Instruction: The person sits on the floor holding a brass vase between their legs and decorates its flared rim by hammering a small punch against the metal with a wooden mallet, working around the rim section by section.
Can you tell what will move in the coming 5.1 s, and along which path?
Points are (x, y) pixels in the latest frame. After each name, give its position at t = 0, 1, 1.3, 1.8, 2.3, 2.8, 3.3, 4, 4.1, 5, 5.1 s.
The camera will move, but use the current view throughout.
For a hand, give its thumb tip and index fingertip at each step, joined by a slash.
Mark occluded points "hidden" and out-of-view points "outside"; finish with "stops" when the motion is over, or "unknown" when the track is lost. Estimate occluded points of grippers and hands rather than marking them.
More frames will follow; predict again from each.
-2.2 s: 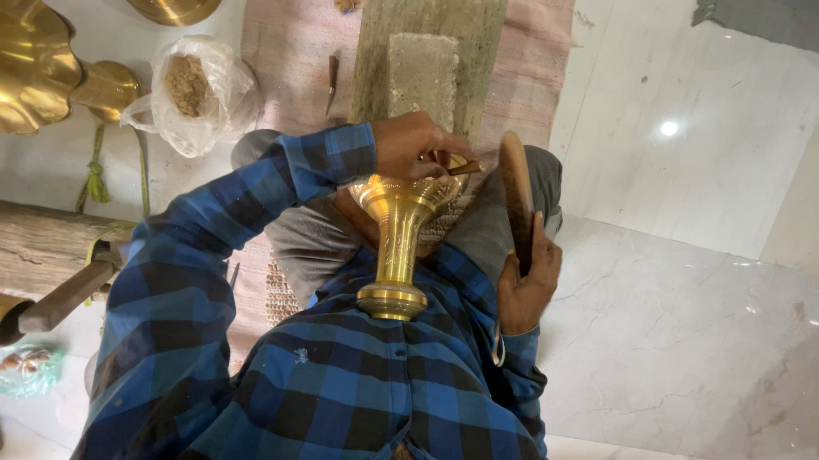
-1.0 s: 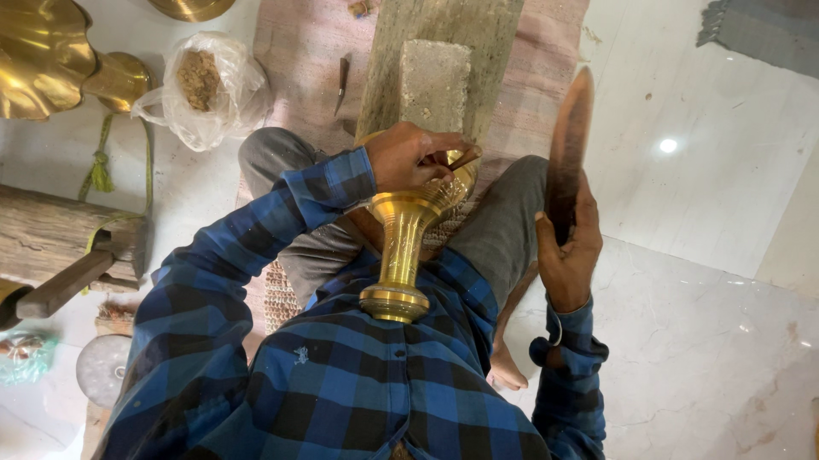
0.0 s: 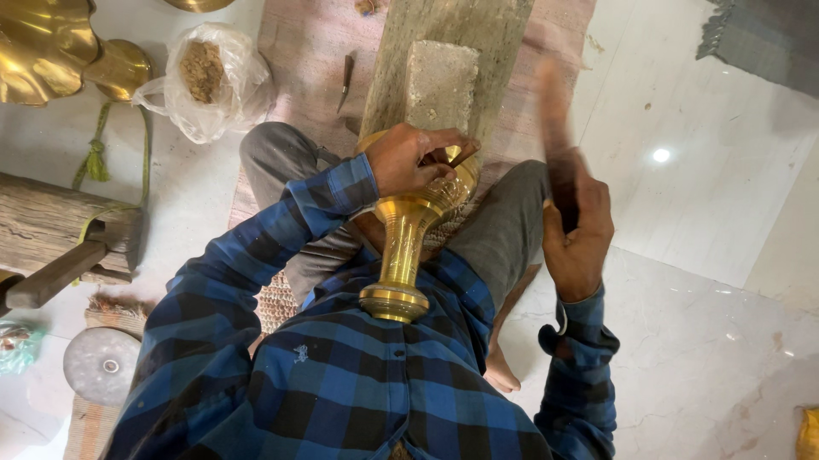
wooden mallet: (559, 143) (562, 132) (511, 149) (506, 145) (501, 145) (500, 140) (483, 144) (478, 145) (483, 139) (477, 146) (483, 148)
small metal punch: (462, 156) (460, 153) (457, 155) (454, 155) (452, 155) (446, 152) (440, 157) (436, 161) (439, 159) (412, 165) (412, 165)
left hand: (449, 175)/(471, 138) (445, 168)/(466, 135) (448, 173)/(464, 136) (448, 169)/(462, 134) (447, 172)/(455, 138) (446, 171)/(447, 141) (444, 175)/(441, 148) (442, 176)/(439, 147) (443, 175)/(439, 143) (425, 178)/(417, 154) (422, 178)/(415, 153)
right hand: (554, 205)/(575, 155) (554, 197)/(581, 139) (558, 201)/(542, 150) (558, 193)/(542, 145) (558, 195)/(542, 143) (568, 190)/(544, 140) (549, 186)/(523, 140) (547, 189)/(517, 143) (549, 184)/(533, 133) (539, 189)/(508, 150) (546, 180)/(513, 143)

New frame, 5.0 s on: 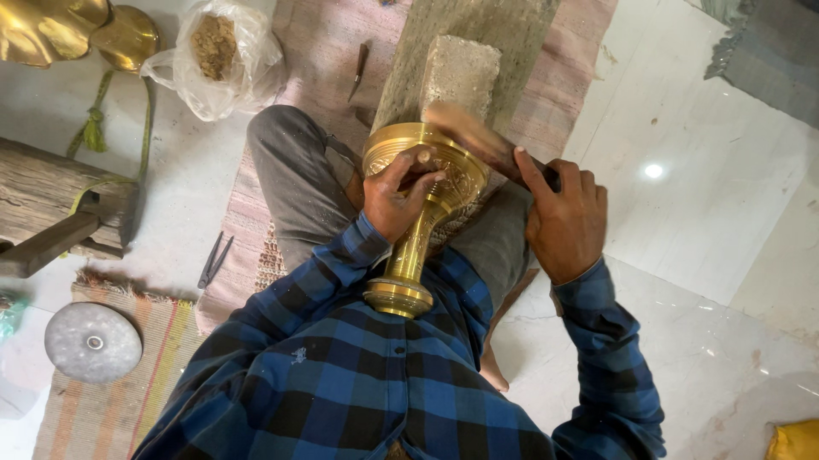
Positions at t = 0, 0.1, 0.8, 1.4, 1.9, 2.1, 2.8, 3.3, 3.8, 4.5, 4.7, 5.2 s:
wooden mallet: (489, 147) (496, 150) (461, 143) (499, 159) (463, 153) (491, 162) (460, 151) (468, 163) (483, 164) (449, 160) stops
left hand: (434, 175)/(428, 150) (430, 174)/(426, 149) (434, 176)/(428, 155) (434, 180)/(430, 164) (426, 180)/(427, 155) (431, 180)/(429, 162) stops
right hand: (547, 195)/(520, 154) (556, 186)/(527, 146) (537, 184)/(508, 137) (543, 186)/(494, 140) (534, 189)/(498, 141) (538, 196)/(486, 150) (532, 189)/(497, 145) (520, 186)/(478, 151) stops

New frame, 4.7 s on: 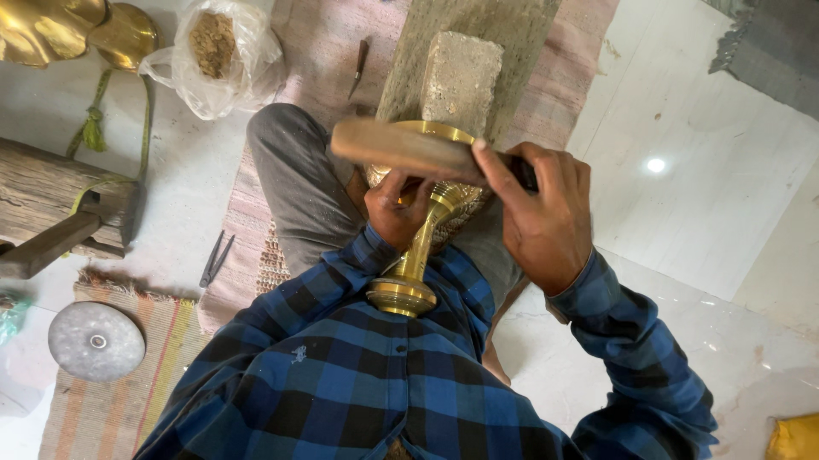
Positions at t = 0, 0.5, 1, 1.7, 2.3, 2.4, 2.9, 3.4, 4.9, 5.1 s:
wooden mallet: (447, 157) (449, 156) (452, 157) (493, 158) (539, 153) (550, 160) (538, 161) (555, 165) (609, 197) (567, 199)
small metal punch: hidden hidden hidden (400, 144) (448, 157) (448, 158) (452, 154) (452, 155) (485, 164) (485, 162)
left hand: (433, 180)/(429, 164) (430, 180)/(425, 161) (429, 181)/(425, 160) (427, 162)/(414, 139) (445, 175)/(452, 145) (445, 174)/(452, 143) (447, 175)/(455, 146) (448, 177)/(457, 147) (462, 175)/(501, 147) (464, 172)/(505, 145)
right hand: (513, 185)/(479, 145) (518, 183)/(482, 144) (521, 191)/(485, 149) (538, 201)/(524, 159) (571, 206)/(576, 162) (569, 214)/(589, 164) (573, 219)/(580, 169) (564, 217)/(590, 171) (566, 241)/(614, 206) (559, 240)/(592, 202)

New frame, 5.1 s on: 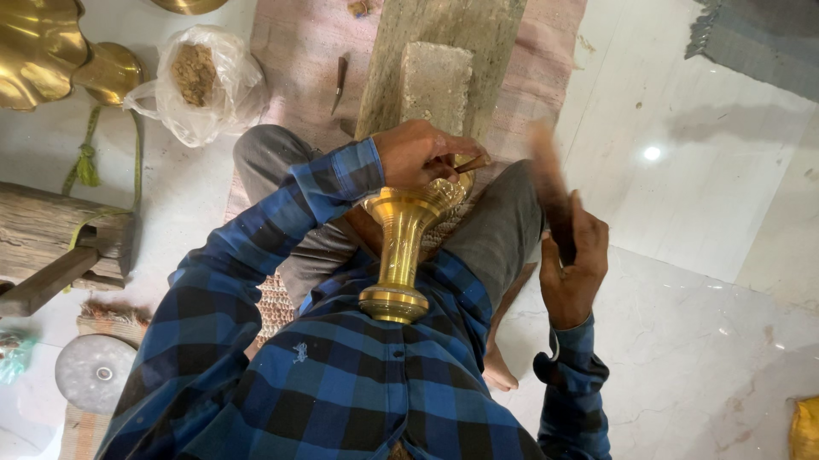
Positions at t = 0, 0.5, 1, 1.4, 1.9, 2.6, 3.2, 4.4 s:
wooden mallet: (553, 194) (564, 182) (577, 180) (528, 192) (486, 226) (569, 236) (523, 228) (549, 228)
small metal punch: (470, 165) (466, 159) (462, 161) (466, 165) (471, 185) stops
left hand: (450, 176)/(487, 146) (450, 175)/(483, 143) (445, 174)/(476, 142) (443, 175)/(479, 146) (453, 194)/(493, 181) (455, 199)/(488, 186) (450, 191)/(482, 186) (453, 190)/(487, 175)
right hand: (550, 235)/(577, 194) (557, 226)/(586, 182) (551, 229)/(587, 187) (543, 248)/(556, 202) (504, 278)/(515, 234) (533, 268)/(571, 240) (520, 269)/(542, 236) (514, 268)/(556, 238)

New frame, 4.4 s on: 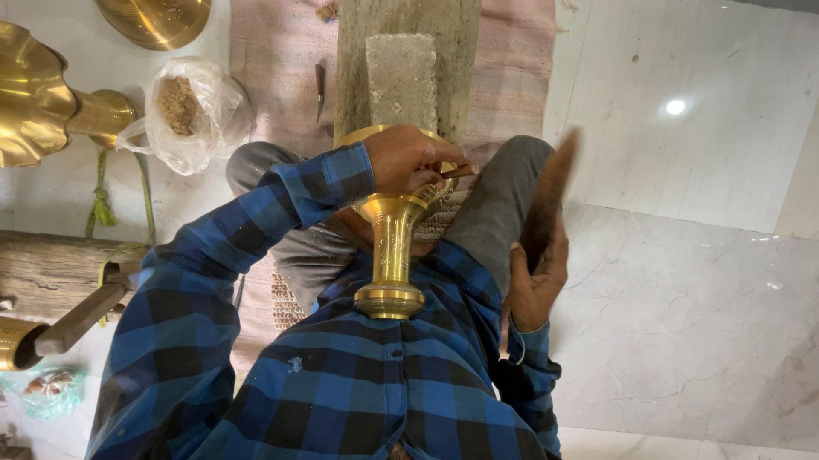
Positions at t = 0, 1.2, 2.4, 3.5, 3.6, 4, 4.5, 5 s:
wooden mallet: (548, 202) (486, 214) (487, 217) (534, 230) (500, 217) (477, 220) (507, 217) (507, 215)
small metal punch: (457, 171) (463, 174) (466, 184) (470, 191) (471, 191) (470, 186) (468, 196) (472, 198)
left hand: (443, 178)/(475, 158) (448, 188)/(478, 166) (452, 195)/(486, 179) (447, 196)/(473, 190) (450, 196)/(482, 185) (448, 195)/(473, 188) (450, 193)/(488, 191) (456, 200)/(487, 193)
right hand: (518, 248)/(556, 212) (487, 257)/(504, 214) (481, 262)/(504, 219) (490, 253)/(545, 229) (485, 262)/(514, 221) (473, 260)/(495, 217) (482, 254)/(521, 220) (483, 260)/(520, 220)

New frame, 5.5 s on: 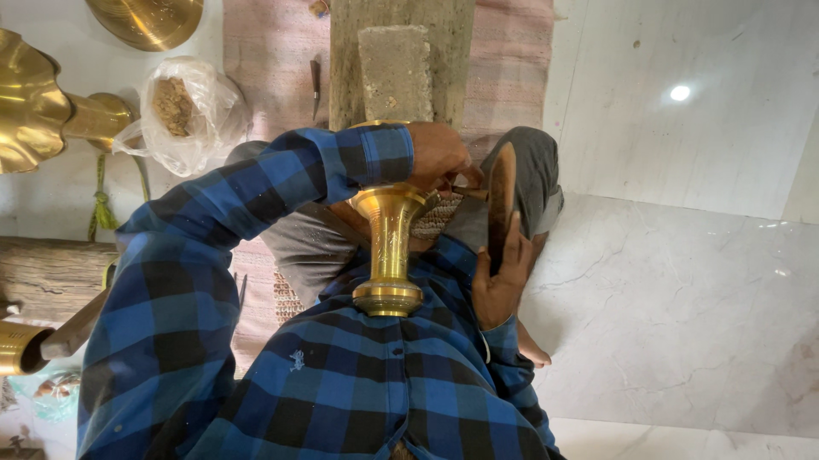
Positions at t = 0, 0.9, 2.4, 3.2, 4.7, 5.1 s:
wooden mallet: (500, 208) (531, 222) (543, 188) (507, 197) (523, 187) (496, 187)
small metal punch: (468, 192) (471, 194) (464, 177) (460, 177) stops
left hand: (447, 184)/(482, 187) (444, 184)/(473, 188) (436, 181)/(473, 168) (436, 179)/(476, 161) (426, 174)/(471, 157) (429, 178)/(473, 158)
right hand: (481, 251)/(515, 216) (495, 247)/(548, 223) (504, 230)/(547, 195) (496, 232)/(521, 190) (511, 230)/(541, 191) (499, 232)/(520, 192)

